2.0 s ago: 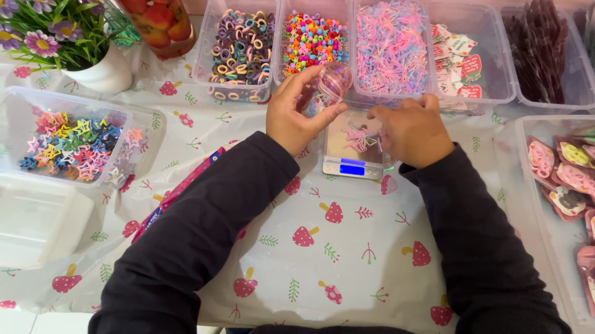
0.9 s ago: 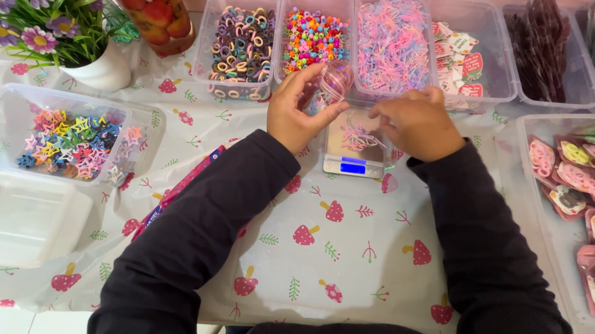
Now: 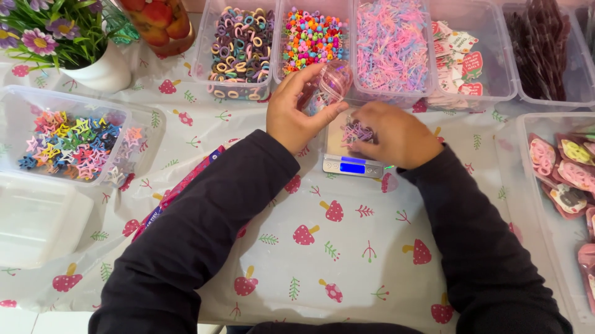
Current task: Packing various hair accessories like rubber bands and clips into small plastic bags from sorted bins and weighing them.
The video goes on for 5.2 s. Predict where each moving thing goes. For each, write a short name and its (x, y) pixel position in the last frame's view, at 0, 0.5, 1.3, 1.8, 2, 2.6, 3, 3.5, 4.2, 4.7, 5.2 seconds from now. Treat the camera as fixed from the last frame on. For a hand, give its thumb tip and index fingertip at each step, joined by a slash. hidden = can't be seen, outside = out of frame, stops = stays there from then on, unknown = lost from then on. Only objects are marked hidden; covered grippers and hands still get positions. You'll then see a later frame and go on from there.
small pink zip pouch with clear front: (332, 84) (340, 94) (349, 120) (355, 110) (355, 111) (354, 120) (355, 122) (357, 121) (358, 121) (353, 131) (333, 90)
bunch of pastel rubber bands: (356, 134) (362, 131) (359, 113) (360, 110) (361, 112) (359, 122) (355, 121) hidden hidden hidden hidden
left hand: (346, 108)/(322, 65) (354, 117)/(334, 66) (363, 137)/(359, 91) (365, 132)/(353, 88) (366, 134)/(354, 89) (369, 138)/(360, 94) (368, 138)/(354, 94) (369, 141)/(361, 94) (373, 144)/(361, 95) (370, 142)/(359, 105) (351, 107)/(332, 70)
right hand: (354, 148)/(352, 122) (359, 130)/(359, 128) (366, 111)/(367, 109) (408, 99)/(407, 74) (388, 110)/(377, 76) (373, 112)/(368, 89) (389, 126)/(356, 90) (388, 137)/(362, 81) (403, 135)/(379, 68) (373, 155)/(343, 94) (408, 113)/(383, 81)

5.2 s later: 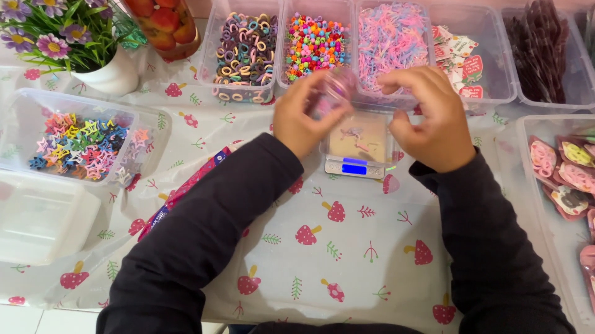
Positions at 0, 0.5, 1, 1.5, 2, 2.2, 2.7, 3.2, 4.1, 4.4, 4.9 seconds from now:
small pink zip pouch with clear front: (333, 92) (330, 89) (332, 89) (348, 109) (352, 119) (355, 119) (346, 105) (345, 105) (351, 124) (354, 122) (354, 134)
left hand: (351, 109)/(332, 73) (350, 107)/(323, 68) (349, 110)/(324, 69) (360, 127)/(348, 86) (363, 137)/(356, 92) (365, 137)/(358, 92) (359, 128)/(343, 81) (359, 127)/(343, 81) (366, 143)/(359, 95) (366, 142)/(358, 94) (373, 150)/(365, 110)
right hand: (406, 114)/(382, 84) (367, 129)/(354, 130) (357, 140)/(358, 138) (383, 103)/(381, 94) (373, 109)/(374, 106) (385, 109)/(382, 101) (394, 120)/(388, 115) (383, 153)/(372, 140) (368, 114)/(363, 114) (382, 138)/(363, 128) (364, 152)/(362, 147)

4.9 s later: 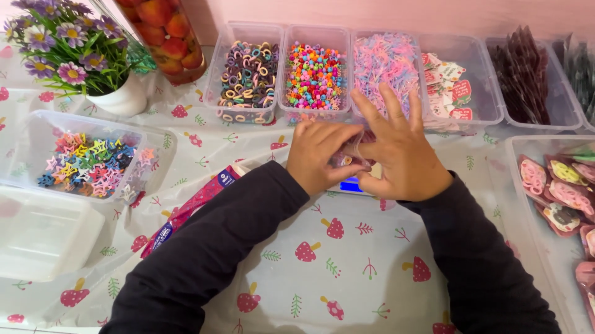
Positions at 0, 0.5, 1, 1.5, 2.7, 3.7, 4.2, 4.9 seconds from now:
small pink zip pouch with clear front: (351, 153) (354, 148) (354, 148) (344, 132) (349, 150) (525, 136) outside hidden
left hand: (369, 169)/(361, 131) (366, 164)/(357, 125) (366, 166)/(358, 125) (363, 157)/(336, 107) (347, 139)/(345, 131) (316, 118)/(322, 102) (306, 114)/(310, 100) (300, 113)/(309, 101)
right hand: (361, 171)/(359, 165) (373, 162)/(360, 156) (367, 168)/(354, 163) (357, 138)/(360, 127) (351, 136)/(354, 132) (570, 115)/outside outside outside

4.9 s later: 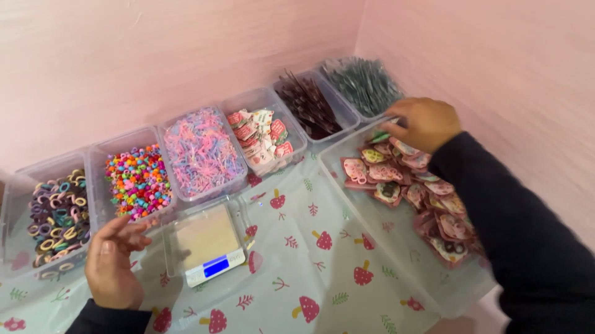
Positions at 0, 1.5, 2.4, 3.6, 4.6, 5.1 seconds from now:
small pink zip pouch with clear front: hidden (315, 76) (170, 223) (164, 230) (198, 158) (187, 218)
small white thank-you card: hidden hidden hidden hidden (265, 104) (212, 191)
left hand: (108, 242)/(125, 219) (120, 231)/(135, 216) (159, 219)/(160, 210) (186, 242)/(150, 214) (213, 171)/(185, 143) (209, 226)/(170, 198)
right hand: (383, 125)/(386, 118) (326, 77)/(320, 73) (172, 251)/(166, 233) (192, 190)/(184, 184) (270, 101)/(274, 97) (212, 183)/(217, 163)

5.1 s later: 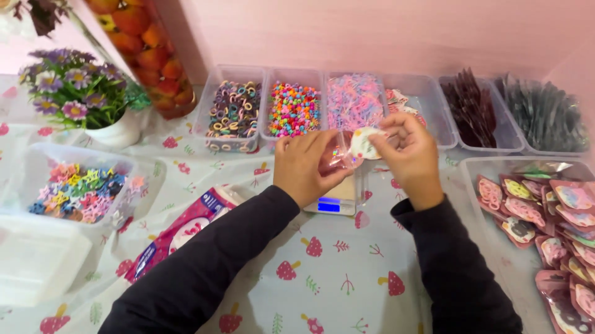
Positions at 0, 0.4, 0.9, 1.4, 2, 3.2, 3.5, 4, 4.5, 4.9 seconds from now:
small pink zip pouch with clear front: (338, 154) (325, 170) (324, 168) (321, 162) (278, 119) (283, 130) stops
small white thank-you card: (367, 143) (340, 165) (326, 164) (318, 167) (275, 131) (279, 141) stops
bunch of pastel rubber bands: hidden hidden hidden hidden hidden (345, 122) (323, 173) stops
left hand: (349, 171)/(337, 132) (342, 183)/(329, 145) (341, 181)/(324, 142) (339, 176)/(318, 139) (297, 129)/(267, 104) (301, 141)/(272, 111) stops
right hand: (372, 137)/(384, 122) (354, 154)/(351, 148) (340, 158)/(340, 148) (350, 160)/(348, 125) (396, 123)/(388, 116) (354, 125)/(349, 115) (335, 169)/(329, 163) (351, 119)/(355, 101) (359, 103)/(358, 105) (337, 155)/(335, 146)

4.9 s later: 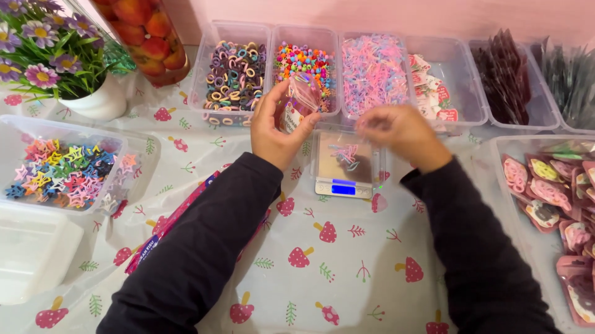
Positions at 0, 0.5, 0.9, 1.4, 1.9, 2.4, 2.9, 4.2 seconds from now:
right hand: (358, 133)/(355, 123) (405, 121)/(400, 116) (384, 139)/(375, 139) (376, 145)/(375, 138) (405, 97)/(403, 91) (387, 77)/(386, 81) (368, 138)/(359, 128) (417, 129)/(407, 133)

